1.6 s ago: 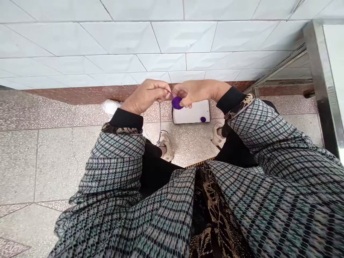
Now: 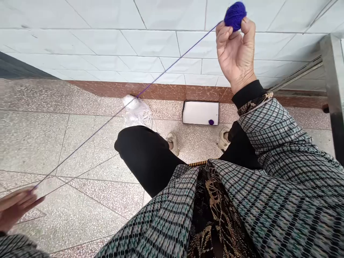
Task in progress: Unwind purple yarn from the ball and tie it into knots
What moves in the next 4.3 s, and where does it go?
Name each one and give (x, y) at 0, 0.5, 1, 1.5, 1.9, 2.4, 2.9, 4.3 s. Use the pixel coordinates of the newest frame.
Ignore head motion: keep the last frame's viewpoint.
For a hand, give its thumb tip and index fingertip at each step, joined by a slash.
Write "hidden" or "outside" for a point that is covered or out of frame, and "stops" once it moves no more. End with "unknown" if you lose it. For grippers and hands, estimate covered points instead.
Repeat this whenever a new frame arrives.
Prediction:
larger purple yarn ball: (202, 61) (207, 43) (192, 62) (194, 86) (198, 65) (196, 73) (194, 81) (195, 85)

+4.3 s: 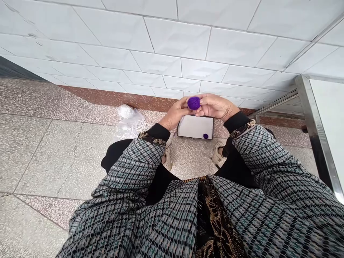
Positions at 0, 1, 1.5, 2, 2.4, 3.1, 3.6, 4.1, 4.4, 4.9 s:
larger purple yarn ball: (194, 103) (195, 90) (189, 111) (194, 121) (208, 82) (253, 53) (190, 93) (195, 105) (196, 88) (201, 84)
left hand: (192, 110)/(196, 100) (187, 103)/(191, 103) (183, 108)/(183, 112) (185, 113)/(184, 117) (173, 105)/(174, 110) unknown
right hand: (193, 104)/(190, 102) (191, 90)/(195, 90) (189, 116)/(187, 111) (196, 123)/(190, 116) (206, 81)/(197, 78) (253, 60)/(247, 53) (189, 94)/(185, 90) (191, 109)/(192, 101) (191, 93)/(194, 85) (197, 87)/(196, 81)

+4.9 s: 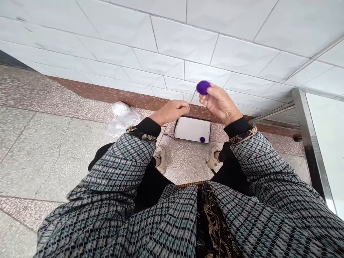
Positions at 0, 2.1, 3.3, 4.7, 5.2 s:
larger purple yarn ball: (203, 87) (221, 86) (192, 105) (191, 115) (194, 103)
left hand: (187, 109)/(184, 114) (149, 84)/(151, 81) (187, 100)/(192, 94) (187, 103)/(184, 108) (193, 107)/(198, 93)
right hand: (199, 90)/(198, 84) (219, 86)/(218, 83) (191, 105)/(190, 103) (190, 116)/(190, 115) (194, 104)/(193, 98)

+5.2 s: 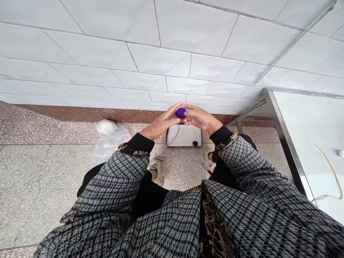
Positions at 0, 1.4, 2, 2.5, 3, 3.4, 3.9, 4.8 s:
larger purple yarn ball: (181, 113) (181, 117) (184, 118) (186, 123) (185, 107) (187, 132) (184, 127) (182, 130)
left hand: (181, 118)/(184, 103) (180, 123)/(180, 127) (172, 119)/(174, 107) (175, 118)/(175, 122) (185, 127)/(184, 132) (173, 125)/(174, 130) (175, 123)/(177, 126) (175, 124)/(176, 128)
right hand: (181, 114)/(179, 109) (179, 118)/(176, 114) (183, 118)/(181, 112) (186, 126)/(184, 121) (182, 110)/(185, 104) (191, 135)/(184, 132) (185, 130)/(181, 123) (182, 130)/(180, 122)

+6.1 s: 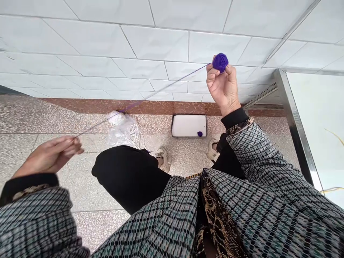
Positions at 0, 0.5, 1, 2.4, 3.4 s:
larger purple yarn ball: (220, 62) (212, 68) (181, 94) (188, 94) (194, 124)
right hand: (213, 54)/(208, 64) (203, 60)/(198, 65) (177, 92)/(177, 91) (185, 101)/(188, 95) (199, 125)/(193, 125)

